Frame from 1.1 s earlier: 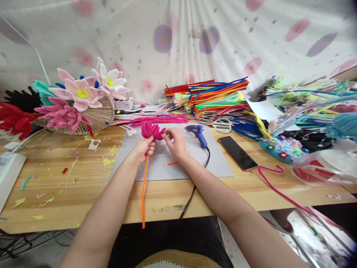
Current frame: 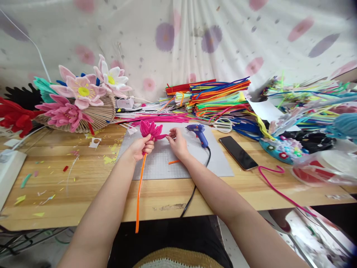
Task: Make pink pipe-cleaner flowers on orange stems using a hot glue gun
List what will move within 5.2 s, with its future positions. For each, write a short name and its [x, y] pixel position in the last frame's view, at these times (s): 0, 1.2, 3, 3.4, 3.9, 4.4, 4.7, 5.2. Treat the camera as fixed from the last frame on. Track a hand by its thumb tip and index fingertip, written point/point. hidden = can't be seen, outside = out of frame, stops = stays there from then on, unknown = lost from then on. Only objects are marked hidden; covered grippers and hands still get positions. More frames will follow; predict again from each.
pink pipe-cleaner flower on orange stem: [151, 133] [144, 129] [150, 131] [153, 126] [158, 119] [152, 120] [150, 123] [145, 125]
right hand: [167, 136]/[169, 132] [170, 131]/[169, 140] [173, 126]/[174, 134] [177, 116]/[175, 125] [174, 119]/[177, 127] [164, 126]/[168, 131] [166, 126]/[170, 128] [149, 137]/[155, 141]

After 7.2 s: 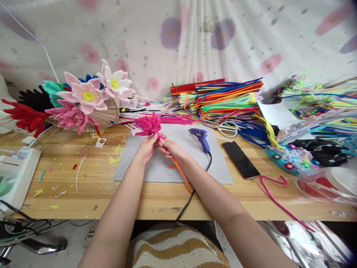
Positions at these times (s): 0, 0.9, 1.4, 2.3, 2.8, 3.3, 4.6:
pink pipe-cleaner flower on orange stem: [151, 127] [142, 127] [146, 125] [150, 128] [151, 128] [150, 125] [150, 128]
left hand: [159, 133]/[163, 134] [154, 134]/[153, 137] [155, 131]/[155, 135] [155, 131]/[153, 137] [151, 132]/[154, 138] [148, 127]/[153, 135] [150, 132]/[155, 138]
right hand: [159, 139]/[161, 146] [151, 141]/[152, 149] [152, 139]/[152, 146] [155, 132]/[152, 117] [157, 132]/[154, 126] [157, 128]/[158, 117] [155, 132]/[155, 128]

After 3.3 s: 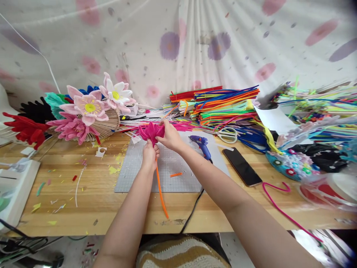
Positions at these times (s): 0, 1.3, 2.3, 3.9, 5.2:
blue hot glue gun: [201, 144] [201, 144] [201, 144] [203, 145] [179, 140]
left hand: [150, 136]/[154, 144] [152, 141]/[157, 147] [157, 138]/[153, 148] unknown
right hand: [158, 137]/[159, 126] [157, 141]/[157, 137] [160, 142]/[161, 141] [200, 154]/[205, 149] [175, 148]/[174, 143]

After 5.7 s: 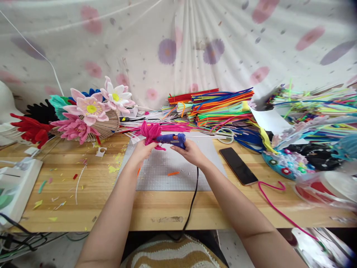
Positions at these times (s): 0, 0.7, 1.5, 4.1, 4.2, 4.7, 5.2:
pink pipe-cleaner flower on orange stem: [151, 134] [150, 135] [150, 134] [158, 138] [158, 138] [159, 140] [151, 138]
blue hot glue gun: [174, 139] [173, 141] [173, 141] [200, 142] stops
right hand: [171, 147]/[170, 143] [170, 148]/[171, 147] [171, 148]/[173, 148] [166, 142]/[168, 137] [165, 141]/[167, 136] [162, 141]/[166, 131] [160, 147]/[162, 150]

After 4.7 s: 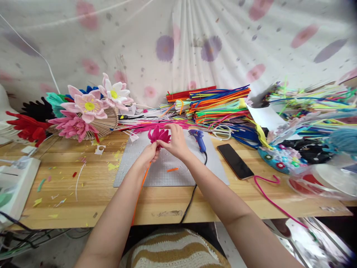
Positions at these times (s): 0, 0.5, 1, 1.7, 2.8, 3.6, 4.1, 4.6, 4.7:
pink pipe-cleaner flower on orange stem: [158, 137] [150, 135] [149, 134] [147, 136] [145, 136] hidden hidden [138, 147] [139, 137]
left hand: [159, 141]/[158, 147] [153, 138]/[156, 141] [154, 139]/[157, 142] [150, 141]/[155, 142] [151, 139]/[150, 145] unknown
right hand: [161, 138]/[164, 128] [159, 144]/[161, 147] [152, 147]/[153, 152] [151, 150]/[155, 154] [147, 152]/[150, 157] [159, 150]/[161, 154] [168, 147]/[168, 149] stops

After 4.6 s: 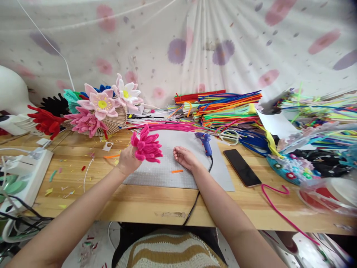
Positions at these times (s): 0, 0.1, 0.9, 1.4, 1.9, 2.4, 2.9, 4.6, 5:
pink pipe-cleaner flower on orange stem: [146, 146] [147, 136] [155, 134] [155, 137] [159, 137] [164, 136] [153, 152] [161, 140] [162, 143]
left hand: [142, 146]/[139, 148] [144, 144]/[141, 144] [160, 136]/[162, 140] [161, 140]/[163, 140] unknown
right hand: [176, 148]/[176, 150] [175, 149]/[176, 150] [160, 149]/[164, 154] [161, 152]/[164, 155] [173, 144]/[174, 149] [181, 142]/[179, 146] [183, 143]/[183, 147] [181, 133]/[177, 142] [176, 138]/[177, 148]

